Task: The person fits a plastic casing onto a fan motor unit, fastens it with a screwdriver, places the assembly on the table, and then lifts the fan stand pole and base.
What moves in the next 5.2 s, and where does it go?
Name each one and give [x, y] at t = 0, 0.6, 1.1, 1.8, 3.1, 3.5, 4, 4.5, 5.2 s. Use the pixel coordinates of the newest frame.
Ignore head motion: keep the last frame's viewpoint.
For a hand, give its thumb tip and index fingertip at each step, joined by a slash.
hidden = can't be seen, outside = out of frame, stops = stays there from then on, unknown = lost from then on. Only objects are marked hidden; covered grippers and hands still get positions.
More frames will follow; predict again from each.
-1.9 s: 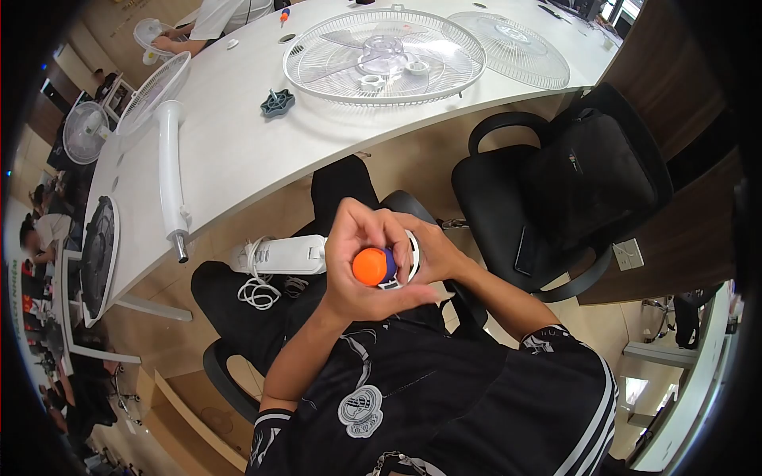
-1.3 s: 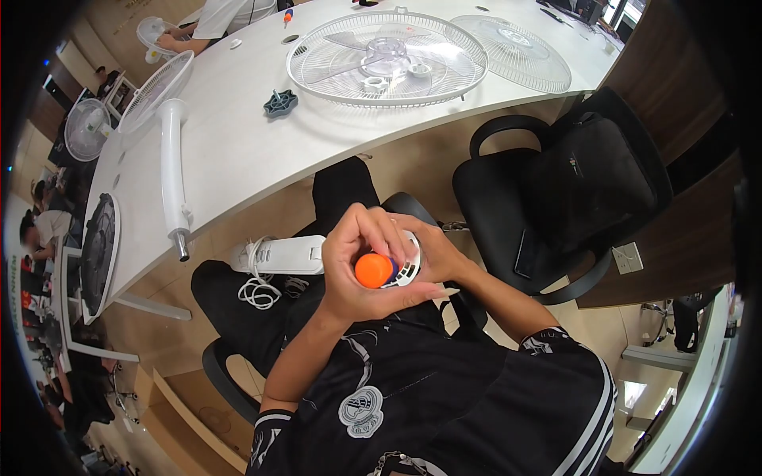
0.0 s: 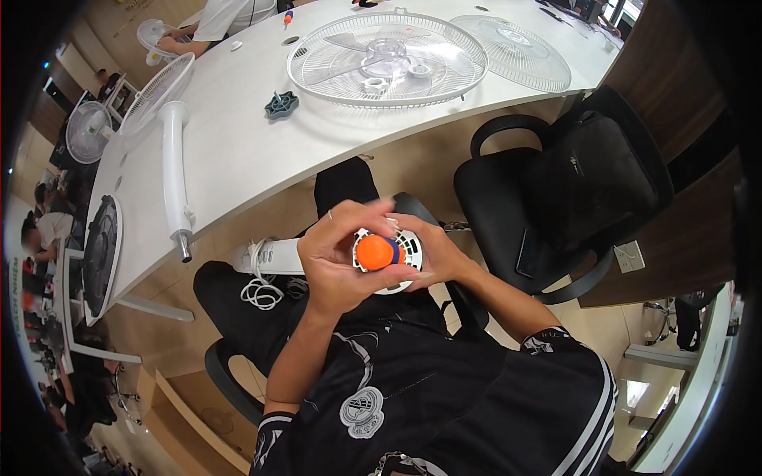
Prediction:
orange and blue screwdriver: [380, 252] [392, 253] [402, 277] [416, 322] [405, 272] [408, 291] [332, 314] [357, 320] [366, 322]
white fan motor unit with control column: [355, 255] [358, 260] [367, 264] [355, 259] [364, 265] [362, 268] [355, 261] stops
left hand: [415, 274]/[383, 207] [406, 265]/[388, 205] [430, 300]/[421, 247] [460, 340]/[433, 321] [433, 280]/[424, 245] [422, 310]/[439, 282] [350, 335]/[318, 284] [378, 326]/[361, 299] [388, 335]/[385, 309]
right hand: [401, 286]/[391, 222] [406, 292]/[401, 227] [412, 301]/[415, 238] stops

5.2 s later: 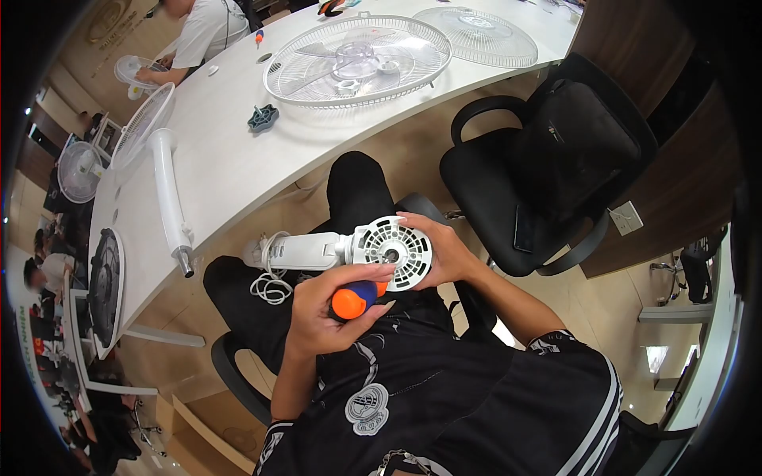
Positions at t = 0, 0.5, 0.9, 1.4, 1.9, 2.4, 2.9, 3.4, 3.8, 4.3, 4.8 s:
orange and blue screwdriver: [361, 296] [358, 288] [368, 303] [385, 321] [384, 321] [392, 323] [377, 314] [385, 328] hidden hidden hidden
left hand: [385, 308]/[377, 279] [395, 290]/[366, 276] [391, 302]/[366, 289] [408, 332]/[387, 292] [389, 337]/[392, 310] [407, 334]/[398, 303] [366, 324]/[382, 298] [380, 340]/[395, 312] [381, 355]/[383, 326] unknown
right hand: [410, 282]/[402, 220] [412, 283]/[403, 221] [411, 283]/[402, 222] [411, 283]/[403, 222] [411, 283]/[402, 223] [410, 282]/[401, 222] [411, 285]/[401, 223] [407, 292]/[395, 229] [401, 293]/[388, 227] unknown

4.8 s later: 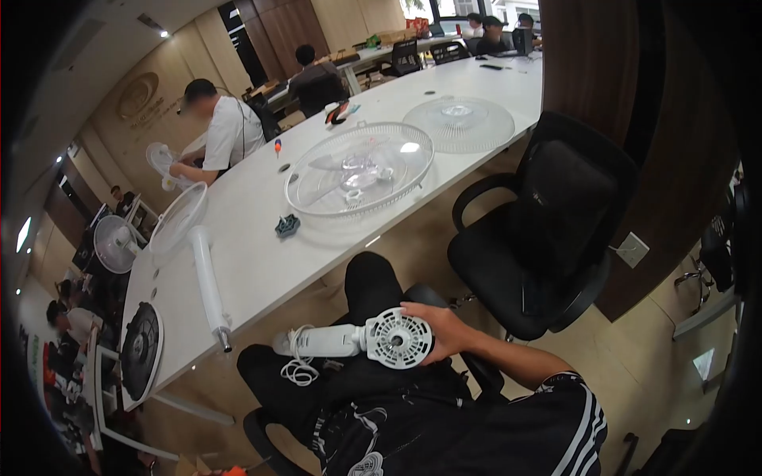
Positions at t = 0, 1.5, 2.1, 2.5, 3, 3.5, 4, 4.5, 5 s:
orange and blue screwdriver: hidden [321, 339] [336, 351] [333, 336] [336, 336] [347, 335] [345, 336] [343, 329] [325, 308]

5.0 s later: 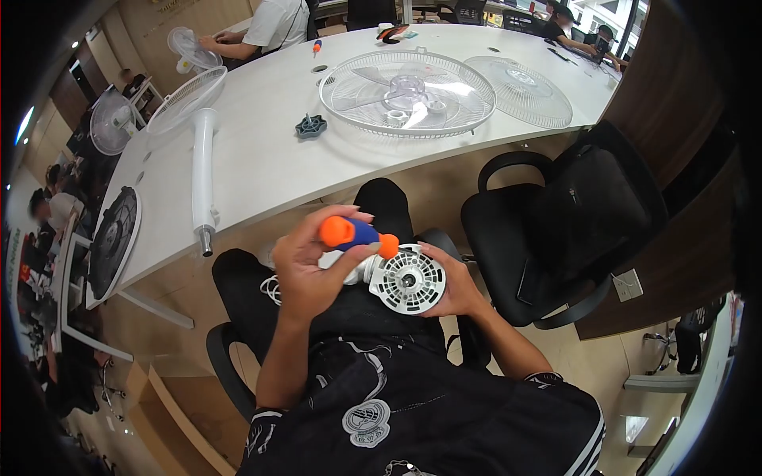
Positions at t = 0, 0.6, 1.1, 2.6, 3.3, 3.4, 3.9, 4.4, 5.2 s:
orange and blue screwdriver: [361, 236] [389, 245] [400, 248] [394, 257] [389, 254] [401, 269] [391, 251] [394, 261] [344, 241]
white fan motor unit with control column: [367, 273] [365, 268] [370, 270] [361, 270] [360, 269] [357, 269] [357, 269] [351, 271] [346, 275]
left hand: [366, 250]/[350, 207] [399, 258]/[388, 219] [412, 267]/[413, 225] [422, 262]/[411, 213] [426, 250]/[407, 240] [442, 264]/[417, 265] [414, 233]/[399, 240] [418, 260]/[405, 253] [351, 249]/[314, 252]

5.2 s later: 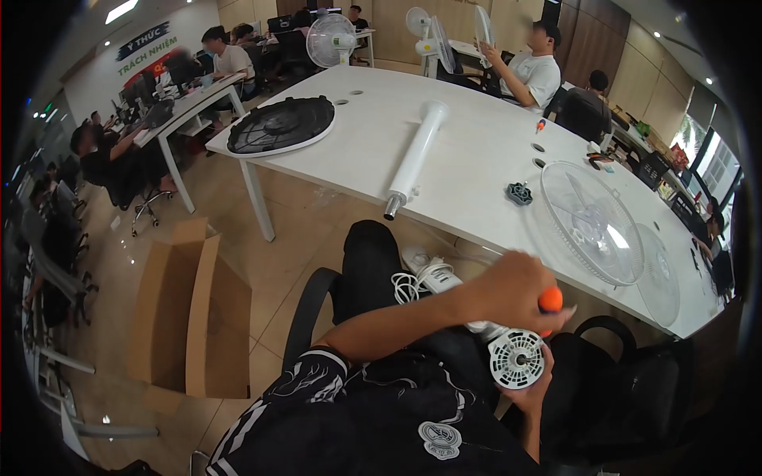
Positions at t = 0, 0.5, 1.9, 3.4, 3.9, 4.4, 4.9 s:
orange and blue screwdriver: [549, 308] [348, 155] [372, 149] [391, 154] stops
white fan motor unit with control column: [482, 324] [487, 321] [480, 311] [466, 320] [404, 261] [306, 159] [314, 152]
left hand: [562, 318]/[530, 300] [344, 150]/[347, 161] [378, 154]/[367, 150] [430, 310]/[452, 288] [342, 269]/[360, 230] [270, 187]/[260, 158] [291, 176]/[280, 154]
right hand: [498, 384]/[542, 344] [500, 385]/[541, 341] [510, 351]/[519, 334] [504, 386]/[539, 334] [485, 310]/[508, 254] [389, 152]/[363, 104] [372, 136]/[349, 104]

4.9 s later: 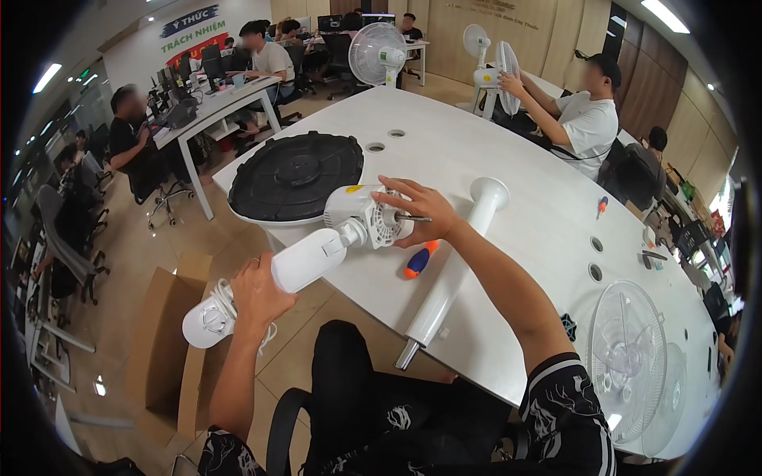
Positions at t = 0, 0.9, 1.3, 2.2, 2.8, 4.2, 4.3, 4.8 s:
white fan motor unit with control column: [321, 252] [378, 202] [390, 191] [377, 202] stops
left hand: [287, 287]/[274, 259] [364, 223]/[357, 198] [375, 220]/[367, 188] [399, 313]/[390, 297] [342, 312]/[333, 307] [396, 345]/[380, 343] stops
right hand: [402, 239]/[374, 197] [517, 175]/[538, 128] [559, 358]/[594, 331] [514, 428]/[524, 421] [491, 420]/[498, 416] [496, 414]/[499, 417] stops

